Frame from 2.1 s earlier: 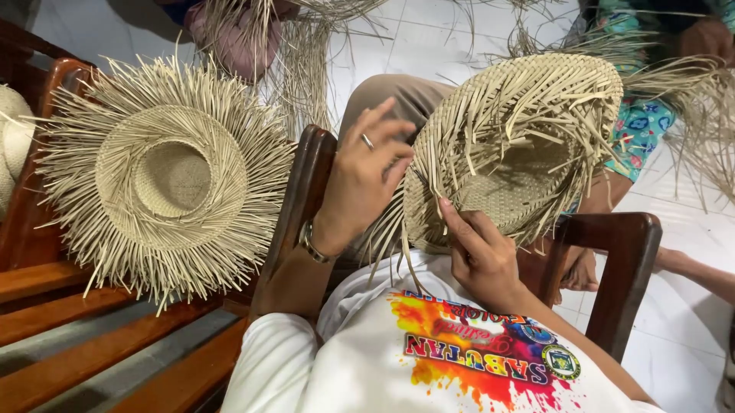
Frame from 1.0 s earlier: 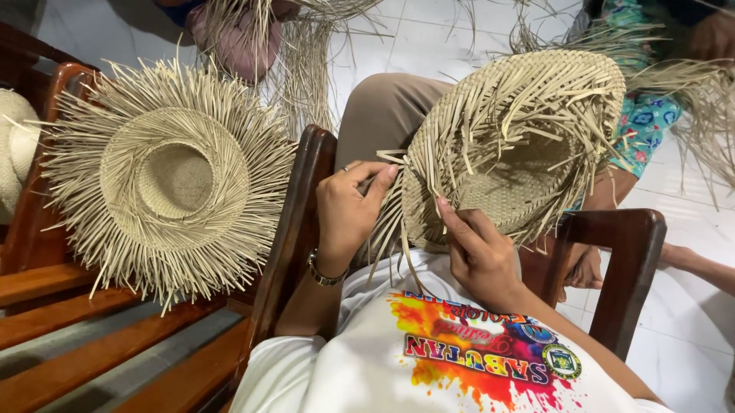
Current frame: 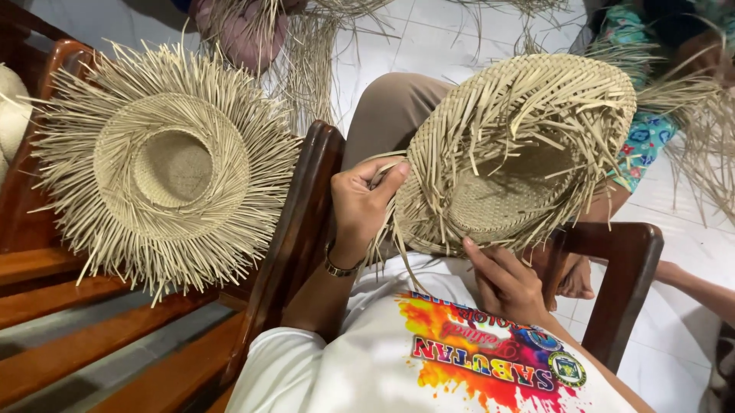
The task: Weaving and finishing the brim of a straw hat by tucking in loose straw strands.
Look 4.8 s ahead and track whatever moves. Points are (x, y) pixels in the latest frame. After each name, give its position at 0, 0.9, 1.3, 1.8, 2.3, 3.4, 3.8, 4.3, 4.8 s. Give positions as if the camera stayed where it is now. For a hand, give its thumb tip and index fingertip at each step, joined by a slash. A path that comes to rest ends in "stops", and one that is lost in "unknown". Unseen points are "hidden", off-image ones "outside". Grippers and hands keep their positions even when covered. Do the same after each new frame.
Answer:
small awl with wooden handle: (466, 242) (490, 220) (457, 235) (448, 249) (465, 230) (448, 202) stops
left hand: (408, 164)/(408, 160) (425, 161)/(427, 151) (416, 162)/(417, 154) (399, 154)/(402, 144) (406, 156)/(406, 152) (409, 164)/(414, 159) (412, 166)/(418, 161) (423, 167)/(428, 162) (423, 164)/(427, 161)
right hand: (480, 261)/(463, 247) (477, 247)/(482, 216) (452, 249)/(450, 245) (444, 273)/(460, 275) (450, 251)/(454, 247) (456, 233)/(454, 204) (450, 230)/(450, 203) (435, 234)/(446, 197) (436, 234)/(444, 200)

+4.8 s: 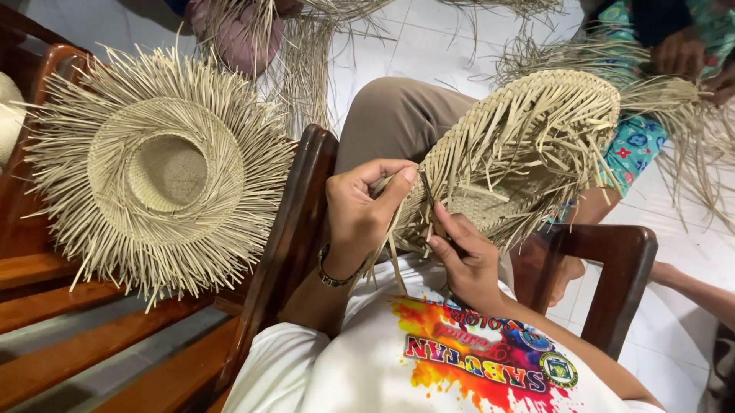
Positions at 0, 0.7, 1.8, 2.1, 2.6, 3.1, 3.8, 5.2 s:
small awl with wooden handle: (434, 208) (433, 205) (441, 204) (484, 217) (500, 151) (499, 139) (521, 125) (440, 201)
left hand: (412, 173)/(416, 170) (412, 171)/(420, 168) (411, 177)/(420, 170) (406, 178)/(415, 173) (413, 180)/(421, 175) (417, 181)/(423, 175) (425, 180)/(430, 176) (415, 169)/(422, 167)
right hand: (427, 240)/(434, 206) (430, 239)/(438, 205) (442, 230)/(443, 206) (474, 221)/(482, 230) (492, 167)/(490, 161) (491, 160)/(496, 165) (508, 148)/(505, 162) (424, 216)/(442, 232)

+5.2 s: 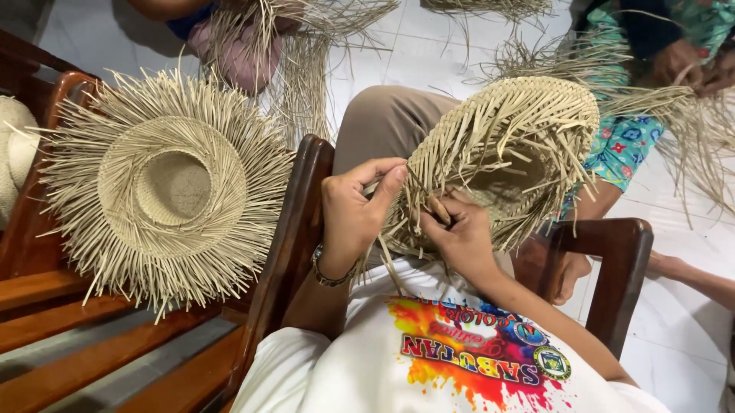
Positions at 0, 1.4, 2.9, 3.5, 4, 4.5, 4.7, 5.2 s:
small awl with wooden handle: (432, 201) (456, 206) (429, 217) (427, 221) (424, 220) stops
left hand: (401, 170)/(408, 168) (283, 145)/(306, 157) (397, 185)/(401, 173) (399, 183)/(407, 175) stops
right hand: (417, 216)/(435, 231) (441, 210)/(446, 219) (437, 234)/(427, 229) (431, 239)/(425, 252) (428, 240)/(413, 238) stops

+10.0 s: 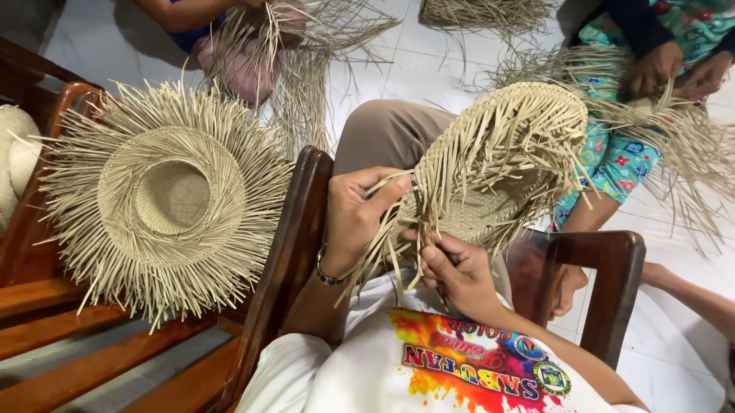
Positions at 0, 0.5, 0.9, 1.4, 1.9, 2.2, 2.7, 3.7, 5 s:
small awl with wooden handle: (424, 228) (427, 221) (430, 211) (433, 213) (431, 216) (431, 215) (432, 216) (435, 215) (441, 216)
left hand: (407, 176)/(414, 182) (405, 177)/(412, 182) (418, 183)/(422, 186) (407, 175)/(412, 181) (395, 207)/(395, 217) (415, 169)/(417, 169) (419, 175)/(417, 174) (429, 170)/(425, 158) (415, 178)/(417, 172)
right hand: (428, 250)/(413, 237) (435, 239)/(410, 247) (437, 228)/(416, 236) (433, 229)/(420, 233) (432, 230)/(417, 244) (434, 231)/(418, 236) (436, 234)/(419, 241) (438, 231)/(418, 236) (430, 227)/(427, 223)

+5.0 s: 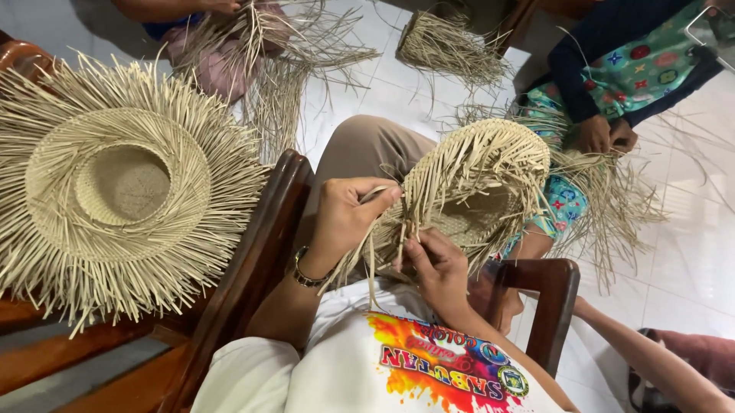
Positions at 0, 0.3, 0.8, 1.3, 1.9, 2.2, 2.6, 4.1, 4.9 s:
partly woven straw hat with folded brim: (469, 195) (464, 194) (458, 192) (465, 196) (458, 197) (455, 196) (456, 195) (487, 193) (500, 202)
small awl with wooden handle: (413, 233) (411, 238) (402, 255) (404, 256) (404, 257) (404, 260) (430, 248) (455, 246) (458, 248)
left hand: (396, 193)/(399, 188) (393, 188)/(397, 184) (378, 171)/(382, 170) (387, 184)/(391, 186) (375, 179)/(384, 187) (359, 150)/(371, 134) (389, 181)/(394, 181) (421, 219)/(434, 202) (428, 213)/(434, 204)
right hand: (403, 242)/(400, 239) (419, 250)/(399, 250) (413, 272)/(396, 273) (404, 280)/(402, 269) (407, 277)/(397, 265) (407, 277)/(401, 277) (428, 263)/(420, 260) (457, 267)/(457, 250) (463, 264)/(462, 250)

